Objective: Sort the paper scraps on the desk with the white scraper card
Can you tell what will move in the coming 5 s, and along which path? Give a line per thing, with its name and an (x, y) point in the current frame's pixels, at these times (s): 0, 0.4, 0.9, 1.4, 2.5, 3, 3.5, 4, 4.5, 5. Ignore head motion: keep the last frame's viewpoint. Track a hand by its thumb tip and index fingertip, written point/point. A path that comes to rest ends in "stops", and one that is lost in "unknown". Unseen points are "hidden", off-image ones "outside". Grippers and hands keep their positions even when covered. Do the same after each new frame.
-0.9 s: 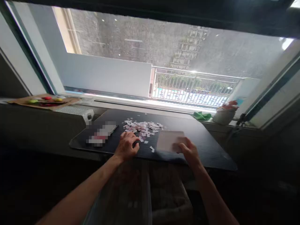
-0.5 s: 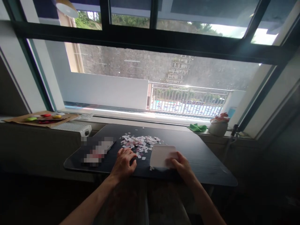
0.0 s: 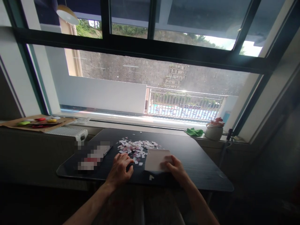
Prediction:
white scraper card: (157, 161) (158, 162) (160, 168) (166, 166) (161, 161) (157, 156) (156, 153) (153, 154) (153, 154) (158, 156)
left hand: (131, 165)/(134, 163) (130, 166)/(134, 163) (131, 165)/(135, 164) (131, 165)/(134, 163) (131, 165)/(134, 163) (132, 165)/(134, 164) (132, 166)/(135, 162) (133, 168)/(135, 167) (133, 168)/(135, 168) (136, 173)/(140, 166)
right hand: (163, 162)/(163, 159) (165, 163)/(165, 159) (167, 170)/(167, 166) (173, 168)/(173, 164) (167, 164)/(167, 160) (162, 159)/(162, 155) (161, 157)/(160, 153) (160, 157)/(159, 153) (159, 157)/(158, 153) (164, 159)/(163, 156)

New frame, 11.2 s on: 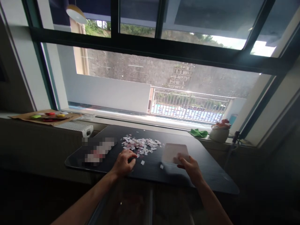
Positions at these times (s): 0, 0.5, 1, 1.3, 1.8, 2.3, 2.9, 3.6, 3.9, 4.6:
white scraper card: (175, 154) (172, 161) (175, 167) (174, 165) (174, 165) (172, 164) (174, 169) (172, 166) (173, 167) (156, 153)
small white paper scrap: (162, 166) (160, 171) (162, 178) (161, 178) (159, 180) (159, 180) (159, 180) (159, 182) hidden hidden
left hand: (134, 160)/(137, 158) (134, 160)/(137, 159) (134, 160)/(137, 159) (134, 160)/(137, 159) (134, 160)/(137, 160) (134, 161)/(137, 161) (134, 161)/(136, 161) (134, 160)/(137, 159) (134, 160)/(137, 159) (138, 169)/(143, 166)
right hand: (176, 155)/(177, 155) (176, 162)/(176, 160) (180, 167)/(179, 165) (179, 166)/(178, 165) (180, 165)/(178, 164) (178, 165)/(175, 163) (180, 168)/(176, 165) (178, 166)/(176, 164) (177, 166)/(176, 164) (159, 156)/(160, 153)

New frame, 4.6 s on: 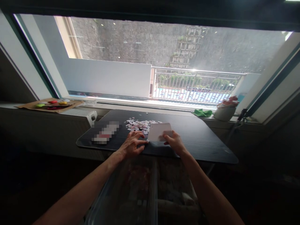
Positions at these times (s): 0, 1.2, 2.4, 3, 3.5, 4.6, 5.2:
white scraper card: (159, 133) (178, 140) (178, 145) (157, 136) (156, 135) (149, 141) (148, 140)
small white paper scrap: (148, 141) (164, 150) hidden hidden hidden hidden hidden
left hand: (143, 147)/(148, 144) (140, 140)/(143, 139) (139, 139)/(142, 139) (134, 134)/(138, 135) stops
right hand: (162, 135)/(163, 133) (182, 141)/(182, 137) (183, 143)/(181, 139) (163, 136)/(163, 132) (160, 136)/(162, 133) (154, 140)/(155, 136) (151, 141)/(154, 137)

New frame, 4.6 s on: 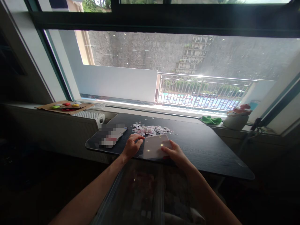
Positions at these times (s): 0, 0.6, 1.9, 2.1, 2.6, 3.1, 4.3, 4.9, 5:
white scraper card: (156, 147) (154, 146) (162, 140) (164, 139) (168, 137) (167, 137) (187, 144) stops
small white paper scrap: hidden hidden (148, 141) (148, 141) (148, 141) hidden (173, 153) stops
left hand: (141, 140)/(145, 140) (141, 138)/(144, 138) (139, 159)/(142, 159) (139, 158)/(141, 160) (143, 163)/(144, 166) (147, 145)/(149, 144) (139, 142)/(142, 143) stops
right hand: (161, 146)/(161, 142) (158, 147)/(160, 143) (166, 142)/(168, 139) (167, 141)/(170, 139) (171, 139)/(174, 139) (170, 140)/(171, 138) (194, 146)/(193, 144) stops

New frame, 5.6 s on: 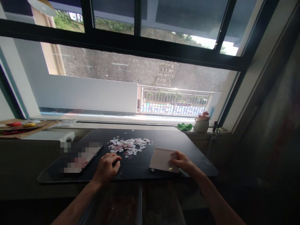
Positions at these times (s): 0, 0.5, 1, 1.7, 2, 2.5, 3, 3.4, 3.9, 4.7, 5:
white scraper card: (164, 159) (164, 166) (156, 155) (140, 153) (146, 154) (147, 154) (154, 155) (164, 156) (165, 164) (144, 152) (139, 151)
small white paper scrap: (152, 169) (153, 180) hidden hidden hidden hidden hidden hidden hidden hidden hidden
small white paper scrap: hidden hidden hidden hidden (133, 163) (133, 161) (143, 164) (153, 168) (153, 174) hidden hidden
right hand: (171, 161)/(170, 158) (171, 167)/(170, 163) (164, 157)/(163, 151) (147, 154)/(147, 149) (152, 155)/(152, 150) (155, 155)/(155, 151) (162, 156)/(161, 151) (170, 158)/(168, 154) (172, 164)/(169, 162) (149, 156)/(150, 150) (144, 154)/(145, 148)

